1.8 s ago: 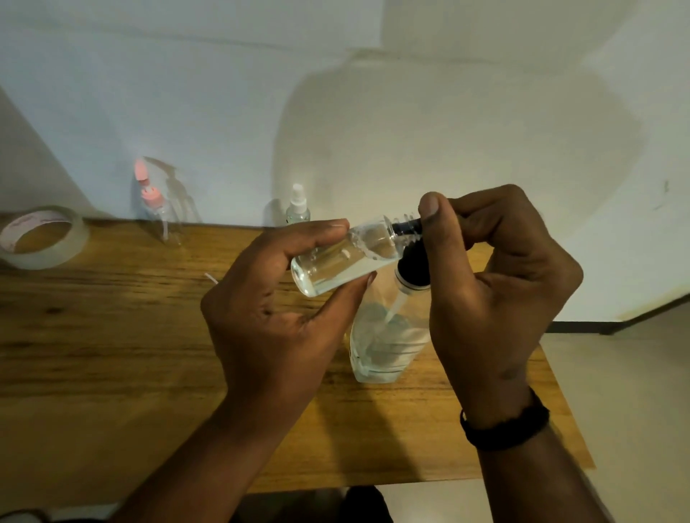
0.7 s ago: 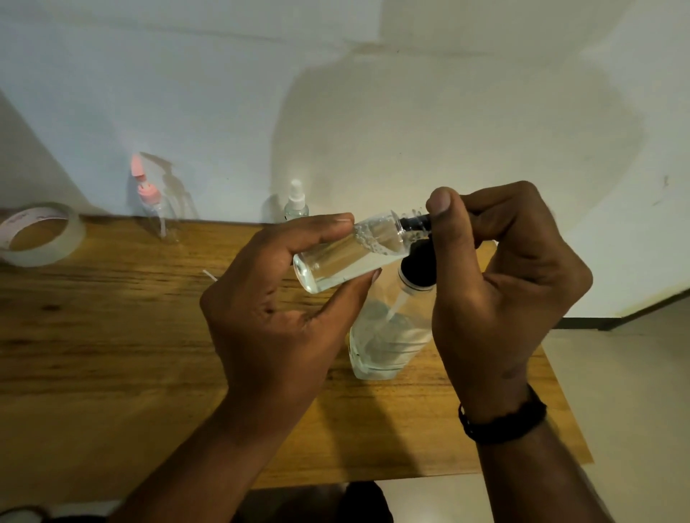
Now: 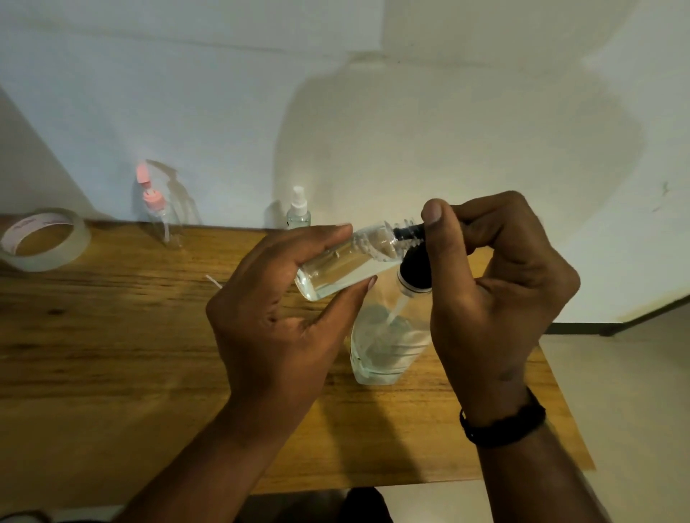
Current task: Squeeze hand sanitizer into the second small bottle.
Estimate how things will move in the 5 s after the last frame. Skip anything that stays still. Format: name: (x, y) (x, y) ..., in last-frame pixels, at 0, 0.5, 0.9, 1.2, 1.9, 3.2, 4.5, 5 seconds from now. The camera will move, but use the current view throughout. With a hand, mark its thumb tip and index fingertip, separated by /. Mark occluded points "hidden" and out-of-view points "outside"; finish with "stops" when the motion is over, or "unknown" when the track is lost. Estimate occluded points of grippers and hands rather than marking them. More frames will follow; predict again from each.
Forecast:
small clear spray bottle: (351, 261) (352, 260) (352, 261) (349, 264) (351, 261) (347, 260) (353, 259) (274, 232)
left hand: (366, 269)/(330, 228) (366, 269)/(332, 231) (368, 267)/(334, 231) (366, 267)/(331, 232) (368, 268)/(329, 232) (366, 267)/(327, 227) (373, 275)/(337, 221) (294, 254)/(255, 204)
right hand: (446, 212)/(438, 252) (451, 208)/(442, 248) (443, 208)/(439, 247) (442, 214)/(437, 254) (449, 205)/(444, 247) (441, 203)/(438, 245) (452, 199)/(449, 225) (466, 188)/(463, 211)

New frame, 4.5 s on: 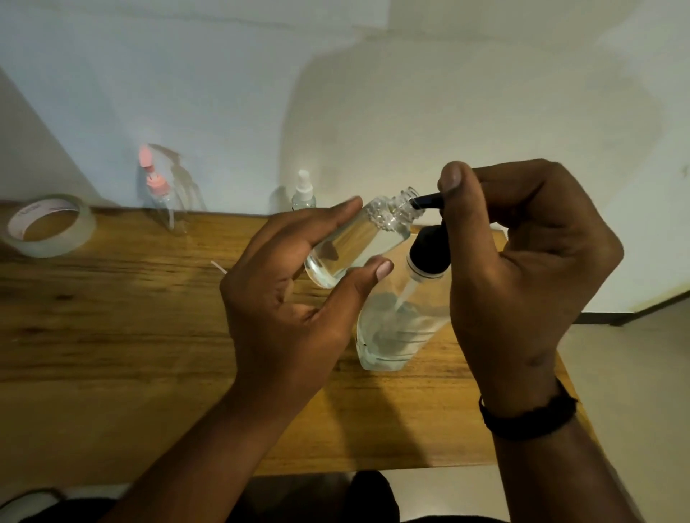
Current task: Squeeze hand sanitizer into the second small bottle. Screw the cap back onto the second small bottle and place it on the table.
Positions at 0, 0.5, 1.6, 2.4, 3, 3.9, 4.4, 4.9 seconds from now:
small clear spray bottle: (359, 239) (278, 212) (227, 244) (237, 245) (67, 34) hidden hidden hidden
pink spray cap with tube: (219, 267) hidden (247, 306) (281, 254) outside hidden hidden hidden
left hand: (379, 256)/(343, 200) (298, 235)/(258, 183) (250, 257)/(218, 227) (257, 259)/(227, 228) (146, 90)/outside unknown
right hand: (463, 175)/(459, 203) (480, 159)/(476, 183) (247, 315)/(255, 302) (276, 265)/(287, 249) (343, 7)/outside unknown

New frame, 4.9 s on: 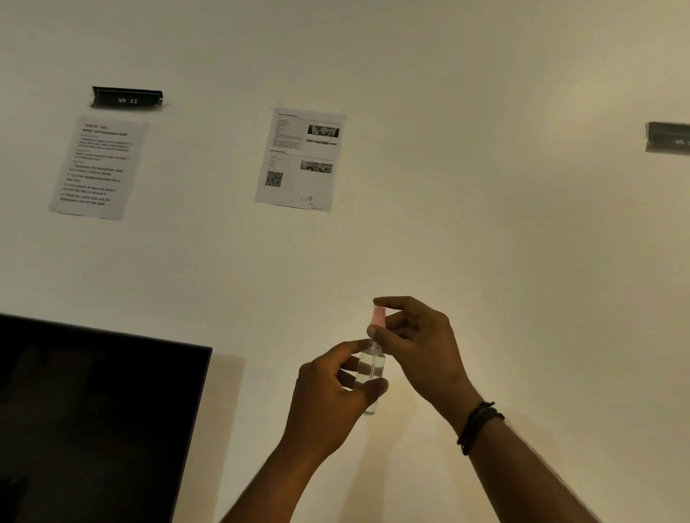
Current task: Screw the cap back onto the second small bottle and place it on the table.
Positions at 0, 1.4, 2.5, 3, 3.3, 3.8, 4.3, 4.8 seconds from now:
small clear spray bottle: (370, 377) (374, 378) (380, 382) (378, 386) (379, 390) (380, 395) (379, 397) (376, 399)
pink spray cap with tube: (377, 319) (385, 332) (388, 335) (385, 338) (386, 342) (388, 348) (386, 349) (385, 353)
left hand: (386, 375)/(371, 343) (390, 381)/(373, 346) (396, 384)/(374, 351) (394, 386)/(372, 354) (394, 388)/(372, 355) (402, 393)/(377, 362) (400, 395)/(374, 365) (394, 397)/(373, 370)
right hand: (370, 329)/(374, 302) (373, 340)/(385, 316) (373, 335)/(387, 323) (373, 336)/(384, 328) (371, 343)/(384, 334) (371, 347)/(387, 339) (368, 349)/(383, 340) (370, 352)/(382, 347)

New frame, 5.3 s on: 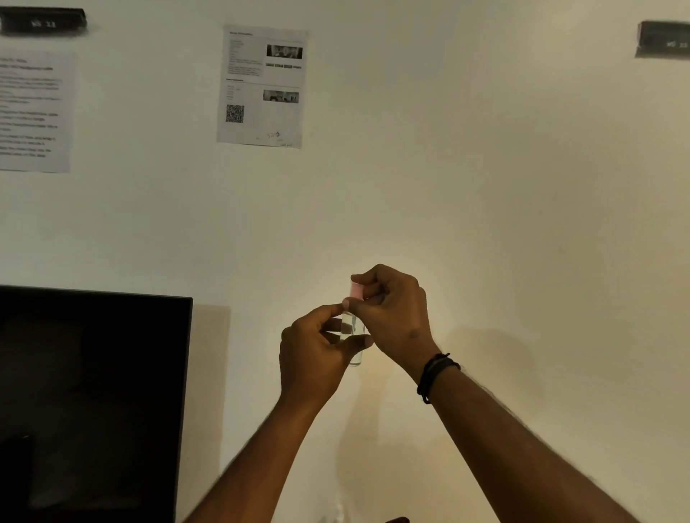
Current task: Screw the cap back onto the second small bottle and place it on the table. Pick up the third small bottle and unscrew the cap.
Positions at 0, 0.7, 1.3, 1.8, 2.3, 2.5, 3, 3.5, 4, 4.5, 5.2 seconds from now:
small clear spray bottle: (354, 332) (343, 381) (313, 521) outside outside outside outside outside outside outside hidden
pink spray cap with tube: (357, 291) (345, 344) (316, 492) (306, 519) (304, 512) (304, 512) (304, 514) (304, 515) (304, 515) (304, 515) hidden
small clear pump bottle: hidden hidden outside outside outside outside outside outside outside (288, 439) (366, 259)
pink pump cap with tube: hidden hidden (262, 513) (262, 513) (262, 513) (262, 513) (262, 513) (262, 514) (259, 515) (296, 408) (366, 220)
left hand: (374, 330)/(349, 307) (361, 382)/(335, 355) outside/(309, 503) outside outside outside outside outside outside (289, 438)/(283, 419) (377, 250)/(359, 242)
right hand: (346, 302)/(352, 285) (337, 352)/(346, 322) (308, 498)/(313, 500) outside/(306, 522) (303, 521)/(306, 518) (301, 522)/(308, 510) outside/(280, 500) outside/(261, 517) outside/(256, 521) (284, 426)/(289, 422) (359, 237)/(365, 232)

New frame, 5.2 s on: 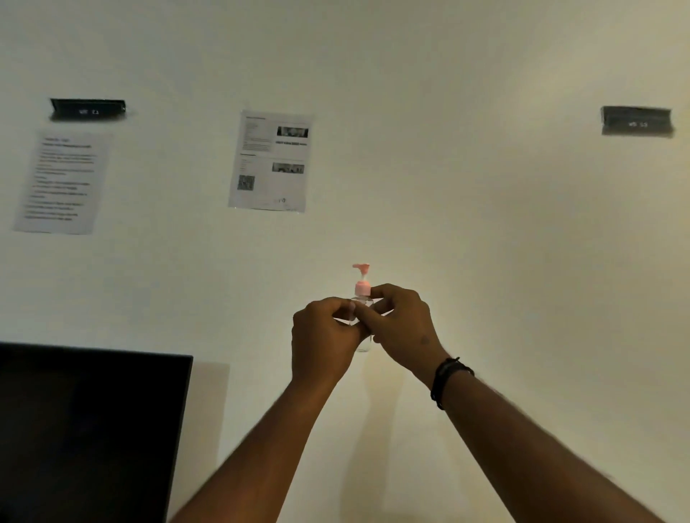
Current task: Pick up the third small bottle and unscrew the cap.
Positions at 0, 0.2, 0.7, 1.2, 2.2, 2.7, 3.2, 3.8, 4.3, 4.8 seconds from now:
small clear pump bottle: (362, 322) (357, 320) (353, 347) (351, 357) (355, 363) (354, 364) (354, 365) (358, 371) (360, 378) (360, 379)
pink pump cap with tube: (362, 284) (357, 281) (360, 299) (358, 309) (359, 323) (358, 324) (357, 321) (361, 322) (363, 329) (364, 335)
left hand: (372, 313)/(356, 305) (372, 309)/(349, 306) (380, 338)/(349, 337) (372, 349)/(348, 347) (371, 357)/(347, 352) (369, 358)/(345, 351) (371, 357)/(346, 351) (374, 364)/(349, 357) (375, 373)/(351, 364) (376, 374)/(352, 363)
right hand: (355, 301)/(361, 295) (350, 290)/(362, 294) (344, 309)/(367, 315) (344, 318)/(364, 325) (333, 321)/(355, 318) (336, 309)/(372, 311) (334, 321)/(358, 324) (347, 333)/(362, 333) (351, 343)/(364, 340) (355, 340)/(360, 339)

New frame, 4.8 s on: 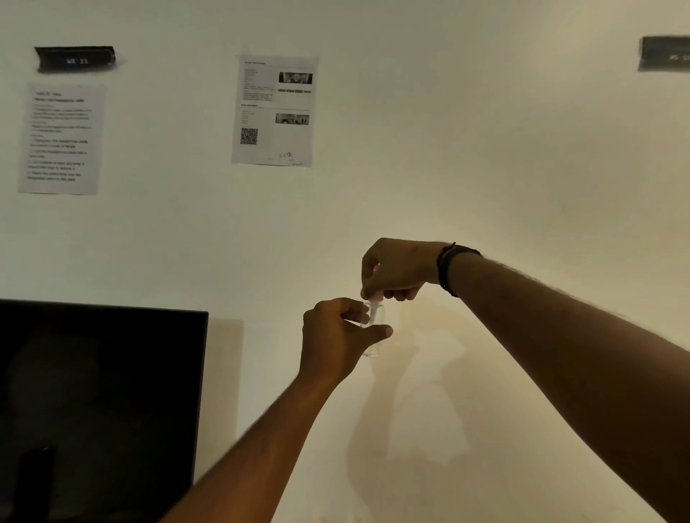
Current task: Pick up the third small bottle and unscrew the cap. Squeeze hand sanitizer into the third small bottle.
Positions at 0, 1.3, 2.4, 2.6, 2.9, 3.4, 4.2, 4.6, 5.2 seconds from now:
small clear pump bottle: (373, 329) (371, 331) (360, 348) (353, 354) (343, 383) (328, 480) outside outside outside
pink pump cap with tube: (376, 287) (371, 284) (389, 273) (398, 268) (398, 312) (358, 462) outside outside outside
left hand: (389, 324)/(365, 314) (387, 326)/(363, 321) (373, 351)/(357, 339) (367, 359)/(351, 343) (356, 389)/(340, 371) (338, 490)/(328, 463) outside outside outside
right hand: (368, 292)/(373, 290) (360, 300)/(373, 297) (384, 286)/(383, 279) (391, 276)/(396, 272) (390, 313)/(401, 310) (348, 463)/(365, 463) outside outside outside

